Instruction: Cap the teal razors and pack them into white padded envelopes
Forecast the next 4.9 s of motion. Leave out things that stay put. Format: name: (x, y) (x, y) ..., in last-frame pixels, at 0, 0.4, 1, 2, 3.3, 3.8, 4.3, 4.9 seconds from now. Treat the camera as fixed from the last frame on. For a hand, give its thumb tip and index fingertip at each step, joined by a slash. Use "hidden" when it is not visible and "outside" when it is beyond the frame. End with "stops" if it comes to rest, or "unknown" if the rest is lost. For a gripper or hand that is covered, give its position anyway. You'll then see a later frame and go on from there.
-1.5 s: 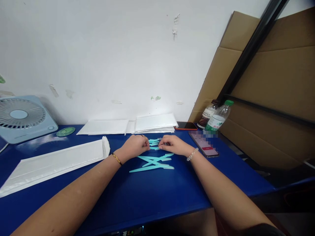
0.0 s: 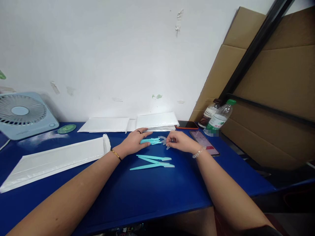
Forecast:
teal razor: (153, 166) (153, 166) (153, 166) (153, 166) (149, 141) (150, 141) (149, 166) (149, 166)
left hand: (150, 144)/(152, 133) (151, 141)/(153, 131) (148, 141)/(148, 141) (149, 143)/(147, 146) (150, 144)/(150, 146) (152, 145)/(151, 149) (153, 156)/(152, 152) (145, 146)/(143, 147)
right hand: (167, 145)/(168, 145) (166, 158)/(165, 156) (168, 142)/(169, 141) (166, 143)/(168, 144) (166, 133)/(166, 136) (161, 137)/(162, 140) (172, 150)/(170, 149) (164, 146)/(162, 146)

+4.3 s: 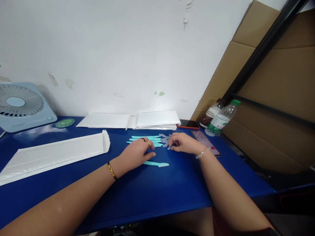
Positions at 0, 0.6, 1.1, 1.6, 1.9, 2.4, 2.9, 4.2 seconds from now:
teal razor: hidden (150, 145) (151, 145) (149, 158) stops
teal razor: hidden hidden hidden hidden hidden (151, 141) (152, 141) (149, 156)
left hand: (154, 154)/(153, 150) (145, 144)/(144, 145) (148, 145)/(146, 145) (147, 146)/(146, 145) (147, 144)/(142, 147) (145, 142)/(143, 146) (148, 140)/(145, 145) (147, 148)/(146, 147)
right hand: (174, 149)/(171, 147) (166, 144)/(163, 144) (164, 145)/(162, 145) (170, 145)/(166, 144) (170, 145)/(169, 147) (167, 136)/(168, 139) (162, 136)/(164, 140) (168, 146)/(168, 146)

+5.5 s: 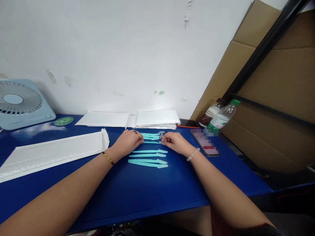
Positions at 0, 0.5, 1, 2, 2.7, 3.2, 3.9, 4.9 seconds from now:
teal razor: (150, 142) (150, 149) stops
teal razor: hidden hidden (149, 140) (150, 140) (149, 146) stops
teal razor: hidden hidden hidden hidden (149, 136) (149, 142) stops
left hand: (144, 140)/(140, 143) (146, 144)/(144, 145) (143, 140)/(139, 143) (143, 138)/(139, 143) (141, 136)/(143, 133) (142, 140)/(139, 142) (142, 135)/(141, 137) (143, 135)/(141, 138)
right hand: (164, 143)/(163, 144) (166, 143)/(164, 144) (167, 141)/(165, 142) (164, 143)/(163, 141) (165, 138)/(161, 137) (166, 142)/(165, 141) (166, 141)/(166, 141) (167, 133)/(163, 134)

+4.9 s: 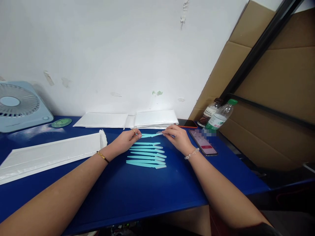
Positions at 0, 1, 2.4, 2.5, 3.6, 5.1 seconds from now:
bunch of teal razors: hidden hidden hidden hidden (147, 156) (145, 150)
left hand: (141, 136)/(139, 139) (141, 142)/(138, 145) (143, 137)/(140, 142) (143, 139)/(140, 145) (138, 139)/(139, 140) (135, 165)/(141, 135)
right hand: (165, 134)/(161, 134) (170, 137)/(170, 138) (160, 140)/(156, 141) (158, 144)/(156, 145) (161, 138)/(159, 138) (154, 154)/(153, 151)

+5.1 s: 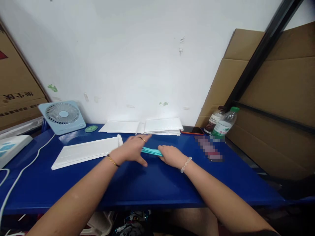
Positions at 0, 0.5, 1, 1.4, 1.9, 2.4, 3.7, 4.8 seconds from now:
white padded envelope: (87, 151) (104, 150) (134, 141) (148, 136) (147, 134) (139, 125) (120, 126) (132, 124)
white padded envelope: (163, 125) (163, 125) (163, 125) (163, 125) (163, 125) (163, 125) (163, 125) (141, 128)
bunch of teal razors: (154, 152) (155, 143) (160, 141) (161, 120) (161, 104) hidden hidden hidden
left hand: (144, 162)/(150, 138) (121, 155)/(128, 141) (145, 147)/(149, 134) (155, 133)/(155, 124) (147, 136)/(153, 122) (140, 130)/(143, 121) (119, 129)/(116, 129) (140, 119)/(132, 114)
right hand: (160, 155)/(160, 153) (160, 148)/(161, 146) (170, 139)/(168, 138) (166, 121)/(155, 114) (153, 112)/(157, 113) (144, 104)/(147, 105) (132, 137)/(135, 128) (156, 159)/(155, 137)

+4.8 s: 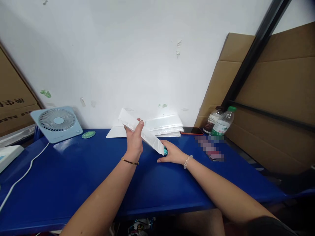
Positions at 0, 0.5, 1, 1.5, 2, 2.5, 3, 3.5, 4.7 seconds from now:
white padded envelope: (142, 132) (117, 117) (120, 122) (95, 156) stops
bunch of teal razors: (165, 151) (152, 151) (154, 156) (158, 157) stops
teal razor: hidden (142, 147) (142, 147) (134, 166) (158, 141) (160, 145) stops
left hand: (142, 123)/(133, 118) (128, 110)/(115, 101) (126, 132)/(119, 115) (125, 166)/(128, 162) (152, 145)/(150, 144) (154, 145)/(153, 144) (159, 149)/(158, 150) (159, 147)/(158, 143) (157, 142)/(156, 143)
right hand: (159, 163)/(157, 140) (158, 156)/(154, 147) (159, 161)/(153, 151) (173, 150)/(173, 150) (166, 143)/(165, 141) (173, 143)/(172, 141) (166, 149)/(166, 150) (175, 143)/(177, 144) (172, 143)/(172, 143)

